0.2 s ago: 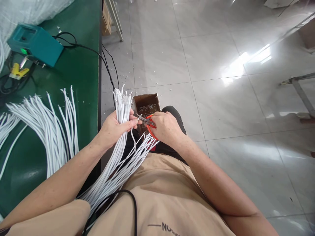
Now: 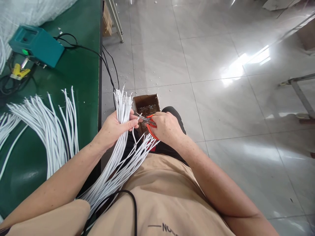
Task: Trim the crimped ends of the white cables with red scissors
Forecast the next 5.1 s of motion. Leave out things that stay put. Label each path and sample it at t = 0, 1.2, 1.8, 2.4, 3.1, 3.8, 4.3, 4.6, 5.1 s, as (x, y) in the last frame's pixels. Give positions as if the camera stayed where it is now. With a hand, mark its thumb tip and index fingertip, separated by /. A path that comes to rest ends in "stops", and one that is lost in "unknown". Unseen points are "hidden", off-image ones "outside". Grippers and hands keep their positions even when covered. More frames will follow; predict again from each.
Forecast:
red-handled scissors: (149, 123) (155, 116) (154, 118) (160, 108) (150, 118) (147, 123) (148, 124) (154, 117) (153, 117)
right hand: (149, 123)/(154, 128) (141, 116)/(140, 117) (140, 115)/(140, 119) (148, 104)/(146, 106) (144, 118)/(147, 122) (146, 123)/(151, 126) (148, 125)/(151, 128) (140, 117)/(141, 118) (140, 119)/(141, 121)

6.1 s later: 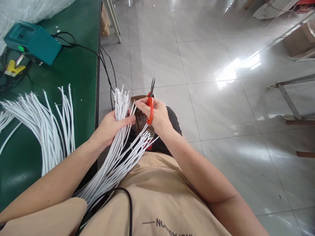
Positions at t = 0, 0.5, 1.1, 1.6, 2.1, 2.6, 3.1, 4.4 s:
red-handled scissors: (151, 103) (146, 113) (143, 118) (143, 120) (145, 121) (149, 112) (150, 113) (144, 115)
left hand: (136, 117)/(133, 113) (137, 116)/(132, 113) (135, 115)/(130, 113) (136, 117)/(129, 112) (135, 117)/(130, 113) (136, 117)/(131, 114) (135, 118)/(129, 113) (135, 116)/(127, 111)
right hand: (134, 101)/(138, 106) (133, 110)/(135, 114) (142, 120)/(146, 123) (143, 120)/(148, 124) (145, 123)/(151, 128) (135, 113)/(136, 113) (137, 109)/(139, 117) (138, 115)/(144, 121)

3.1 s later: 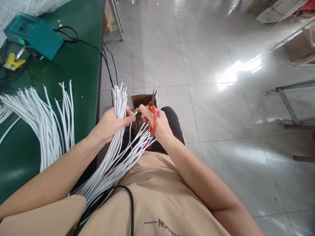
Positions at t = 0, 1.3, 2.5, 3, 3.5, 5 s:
red-handled scissors: (153, 112) (146, 115) (145, 118) (150, 111) (155, 111) (147, 103)
right hand: (139, 108)/(140, 116) (140, 114)/(145, 120) (146, 118)/(148, 121) (138, 111)/(137, 111) (141, 107)/(141, 114) (135, 98)/(140, 111)

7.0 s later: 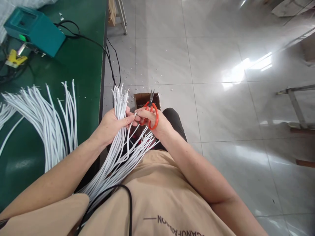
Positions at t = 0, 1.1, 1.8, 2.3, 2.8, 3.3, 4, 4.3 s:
red-handled scissors: (151, 111) (152, 103) (145, 115) (146, 116) (146, 117) (149, 110) (152, 109) (153, 107)
right hand: (137, 112)/(138, 115) (140, 100)/(139, 103) (143, 115)/(148, 119) (146, 117)/(150, 119) (143, 118)/(149, 121) (139, 111)/(138, 112) (138, 104)/(145, 116) (140, 102)/(142, 108)

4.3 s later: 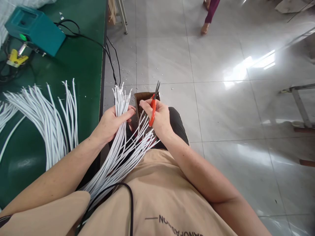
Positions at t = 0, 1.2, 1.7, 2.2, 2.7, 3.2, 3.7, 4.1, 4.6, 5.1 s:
red-handled scissors: (154, 106) (147, 113) (145, 118) (145, 118) (149, 108) (151, 108) (153, 107) (148, 100) (145, 106) (146, 110)
left hand: (136, 111)/(134, 110) (137, 113)/(131, 110) (136, 112)/(129, 109) (135, 113)/(130, 109) (137, 114)/(131, 111) (138, 116)/(132, 109) (135, 110)/(134, 108) (138, 114)/(130, 112) (136, 112)/(126, 110) (136, 113)/(128, 108)
right hand: (140, 101)/(142, 107) (139, 114)/(146, 119) (144, 119)/(149, 124) (144, 121)/(149, 124) (137, 109)/(136, 111) (137, 106)/(139, 112) (144, 105)/(142, 107) (134, 98)/(136, 99) (130, 107)/(132, 105) (138, 110)/(142, 115)

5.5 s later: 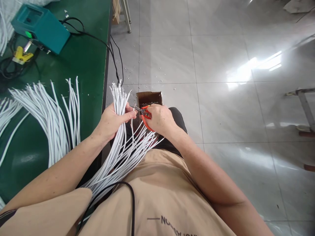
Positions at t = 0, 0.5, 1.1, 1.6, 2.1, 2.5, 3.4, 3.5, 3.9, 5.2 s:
red-handled scissors: (146, 114) (146, 115) (149, 107) (149, 109) (148, 110) (149, 108) (146, 102) (146, 103) (148, 100) (143, 115)
right hand: (142, 115)/(148, 118) (142, 115)/(149, 119) (138, 109)/(136, 110) (138, 109)/(142, 114) (137, 110)/(141, 113) (139, 106)/(137, 108) (135, 102)/(138, 104) (134, 104)/(137, 106) (136, 99)/(138, 102) (143, 116)/(146, 120)

